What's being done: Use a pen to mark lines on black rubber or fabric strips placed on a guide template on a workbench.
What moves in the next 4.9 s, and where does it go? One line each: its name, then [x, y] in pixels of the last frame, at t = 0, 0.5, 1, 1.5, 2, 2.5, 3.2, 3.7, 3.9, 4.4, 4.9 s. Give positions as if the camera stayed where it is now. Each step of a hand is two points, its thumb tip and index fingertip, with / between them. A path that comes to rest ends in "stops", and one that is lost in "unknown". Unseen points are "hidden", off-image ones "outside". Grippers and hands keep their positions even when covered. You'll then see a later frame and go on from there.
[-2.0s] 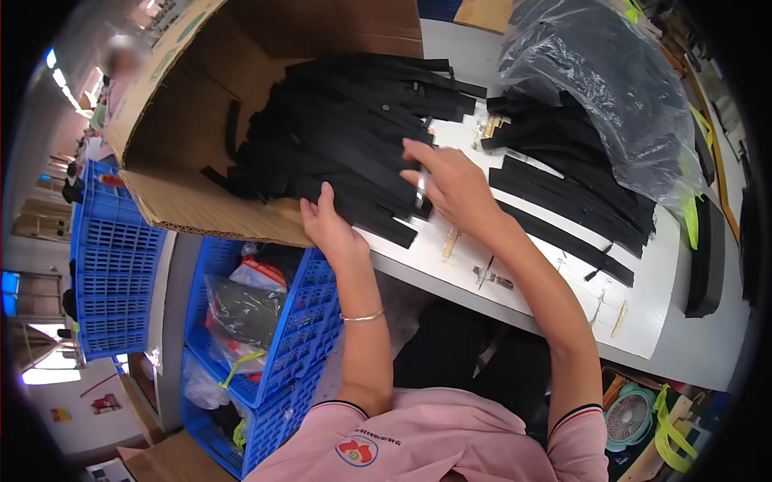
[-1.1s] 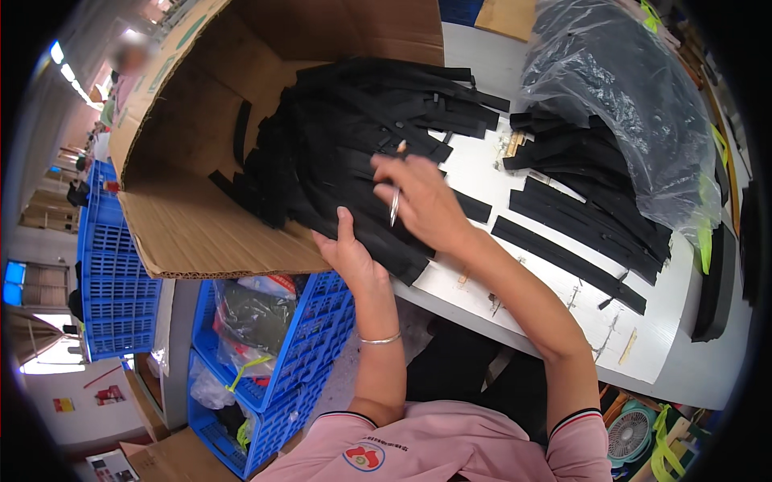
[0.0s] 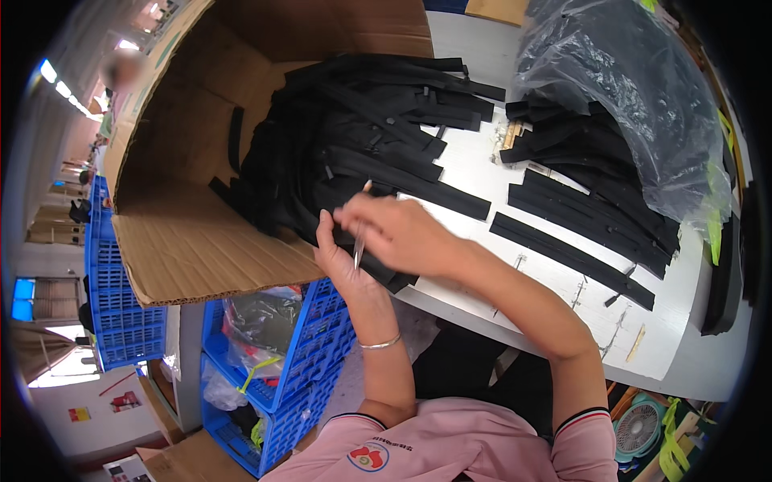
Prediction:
marking pen: [361, 229] [409, 169] [390, 198] [366, 195] [355, 183] [379, 167] [383, 202] [401, 159] [409, 162] [418, 155] [424, 169]
bunch of black zippers: [332, 202] [335, 207] [346, 210] [333, 192] [335, 187] [351, 180] [361, 188] [372, 173] [375, 170] [383, 162] [393, 164]
left hand: [324, 211]/[333, 215] [291, 221]/[309, 203] [309, 220]/[334, 194] [292, 255]/[331, 211] [302, 251]/[319, 222] [360, 262]/[337, 244] [367, 275]/[353, 252] [393, 268]/[352, 242] [377, 245]/[331, 222] [368, 207]/[315, 168] [380, 168]/[388, 130]
right hand: [357, 228]/[352, 220] [401, 161]/[403, 163] [375, 197]/[388, 193] [336, 232]/[368, 192] [356, 216]/[363, 177] [378, 197]/[380, 161] [394, 229]/[386, 189] [406, 201]/[400, 155] [412, 207]/[407, 163] [420, 199]/[409, 154] [438, 176]/[410, 163]

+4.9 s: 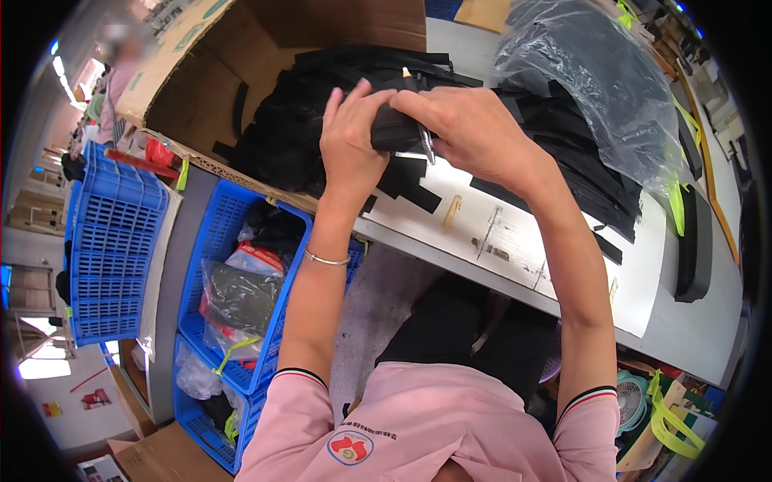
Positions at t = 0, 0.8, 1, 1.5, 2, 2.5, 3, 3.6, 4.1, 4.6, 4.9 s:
marking pen: [420, 117] [408, 120] [405, 121] [399, 122] [414, 164] [567, 218] [616, 259] [584, 323] [597, 327] [603, 291] [602, 292]
bunch of black zippers: [388, 127] [409, 81] [420, 104] [342, 90] [351, 126] stops
black zipper strip: hidden hidden hidden hidden [466, 155] [502, 175] [554, 233] [548, 262] [546, 265] [536, 260] [536, 260]
left hand: [379, 127]/[391, 92] [422, 32]/[435, 26] [434, 62]/[445, 58] [306, 73]/[312, 76] [342, 151]/[303, 146] [455, 166]/[462, 145] [498, 203]/[502, 192] [546, 305]/[567, 271] [544, 312]/[563, 278] stops
right hand: [430, 124]/[410, 110] [486, 138]/[497, 79] [450, 189]/[444, 149] [408, 130]/[406, 105] [391, 173]/[405, 136] [550, 214]/[558, 201] [597, 252]/[601, 239] [580, 307]/[592, 299] [596, 310]/[608, 295] [595, 280]/[589, 278] [595, 280]/[589, 277]

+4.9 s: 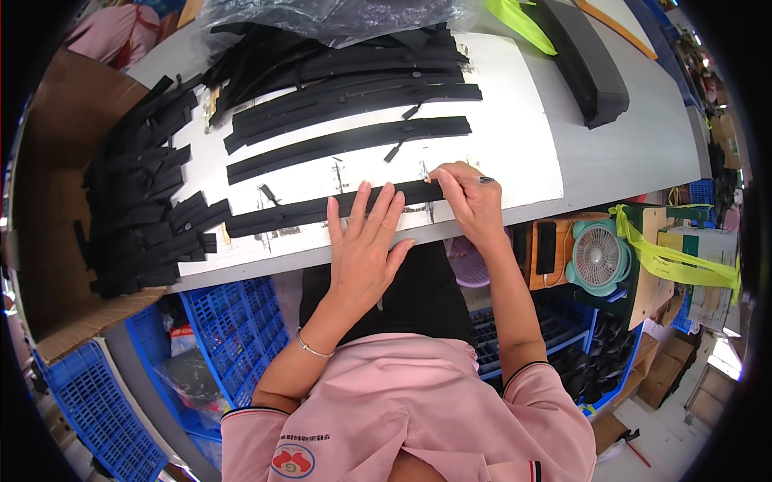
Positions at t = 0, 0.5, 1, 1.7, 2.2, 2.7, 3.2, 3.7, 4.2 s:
marking pen: [462, 180] [460, 186] [482, 179] [385, 172] [387, 181] [391, 179] [390, 177] [299, 170] [290, 180]
left hand: [407, 244]/[401, 196] [406, 242]/[399, 195] [371, 249]/[341, 206] [361, 243]/[341, 207] [361, 242]/[340, 207] [360, 244]/[339, 208] [301, 247]/[266, 218] stops
right hand: [441, 173]/[433, 173] [440, 179]/[436, 191] [466, 171]/[455, 186] [356, 182]/[359, 180] [355, 192]/[361, 193] [362, 194]/[365, 198] [367, 185]/[366, 190] [271, 189]/[274, 190] [270, 199]/[275, 196]

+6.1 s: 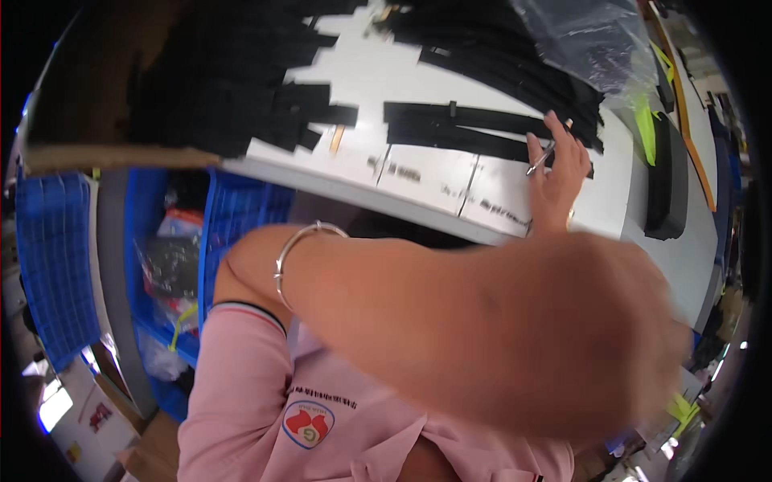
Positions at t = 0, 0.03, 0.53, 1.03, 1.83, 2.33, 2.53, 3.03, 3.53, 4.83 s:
marking pen: [548, 151] [537, 154] [338, 119] [489, 228] [537, 251] [546, 253] [544, 242] [429, 152] [427, 158] [500, 183]
black zipper strip: hidden hidden [273, 97] [390, 157] [456, 180] stops
left hand: [581, 316]/[589, 278] [570, 337]/[577, 298] [363, 441]/[345, 410] [419, 179]/[427, 152] [468, 225]/[481, 188] [388, 200]/[382, 154] [393, 201]/[385, 155] [400, 201]/[372, 145] [400, 203]/[373, 147] [450, 237]/[444, 178]
right hand: [527, 140]/[546, 118] [512, 140]/[529, 117] [323, 125]/[324, 107] [489, 204]/[486, 194] [526, 237]/[540, 224] [541, 238]/[549, 224] [524, 213]/[523, 195] [401, 143]/[401, 144] [398, 150]/[397, 149] [481, 168]/[473, 169]

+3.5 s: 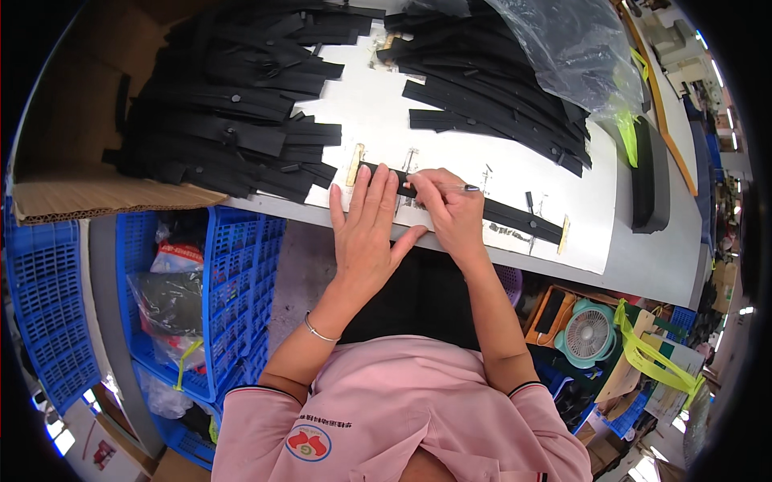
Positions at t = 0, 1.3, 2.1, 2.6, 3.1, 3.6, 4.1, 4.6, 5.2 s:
marking pen: [444, 187] [510, 207] [499, 209] [561, 228] [555, 227] [555, 230] [549, 229] [573, 244] [574, 236]
left hand: [416, 230]/[391, 177] [465, 260]/[459, 205] [458, 253]/[457, 204] [455, 251]/[457, 204] [517, 227]/[523, 219] [516, 228]/[521, 222] [518, 228]/[523, 220] [506, 240]/[511, 210] [332, 148]/[306, 109]
right hand: [416, 179]/[414, 178] [492, 193]/[484, 194] [484, 202]/[478, 209] [552, 213]/[538, 215] [545, 212]/[535, 213] [543, 214]/[536, 217] [536, 219]/[530, 225] [564, 227]/[548, 231] [566, 219]/[551, 220]

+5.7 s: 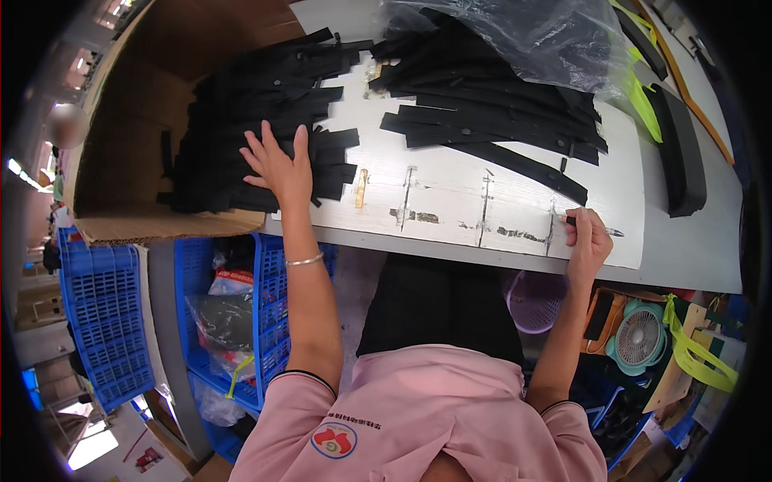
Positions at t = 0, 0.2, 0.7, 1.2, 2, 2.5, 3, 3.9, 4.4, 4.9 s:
marking pen: [595, 225] [591, 224] [563, 218] [530, 265] [578, 264] [466, 186] [447, 187] [527, 199] [515, 201] [508, 205]
black zipper strip: [277, 147] [277, 147] [285, 147] [448, 207] [477, 207] stops
left hand: [303, 131]/[263, 124] [303, 157]/[275, 140] [317, 154]/[328, 141] [513, 222]/[528, 203] [415, 234]/[397, 194] [422, 233]/[400, 195] [424, 235]/[401, 195] [415, 233]/[398, 195] [476, 256]/[469, 212] [470, 249]/[468, 214]
right hand: [580, 210]/[567, 214] [578, 209]/[565, 211] [555, 202]/[556, 179] [524, 248]/[539, 227] [572, 249]/[580, 229] [435, 183]/[432, 179] [420, 185]/[423, 182] [501, 189]/[492, 194] [495, 190]/[492, 197] [489, 200]/[487, 210]

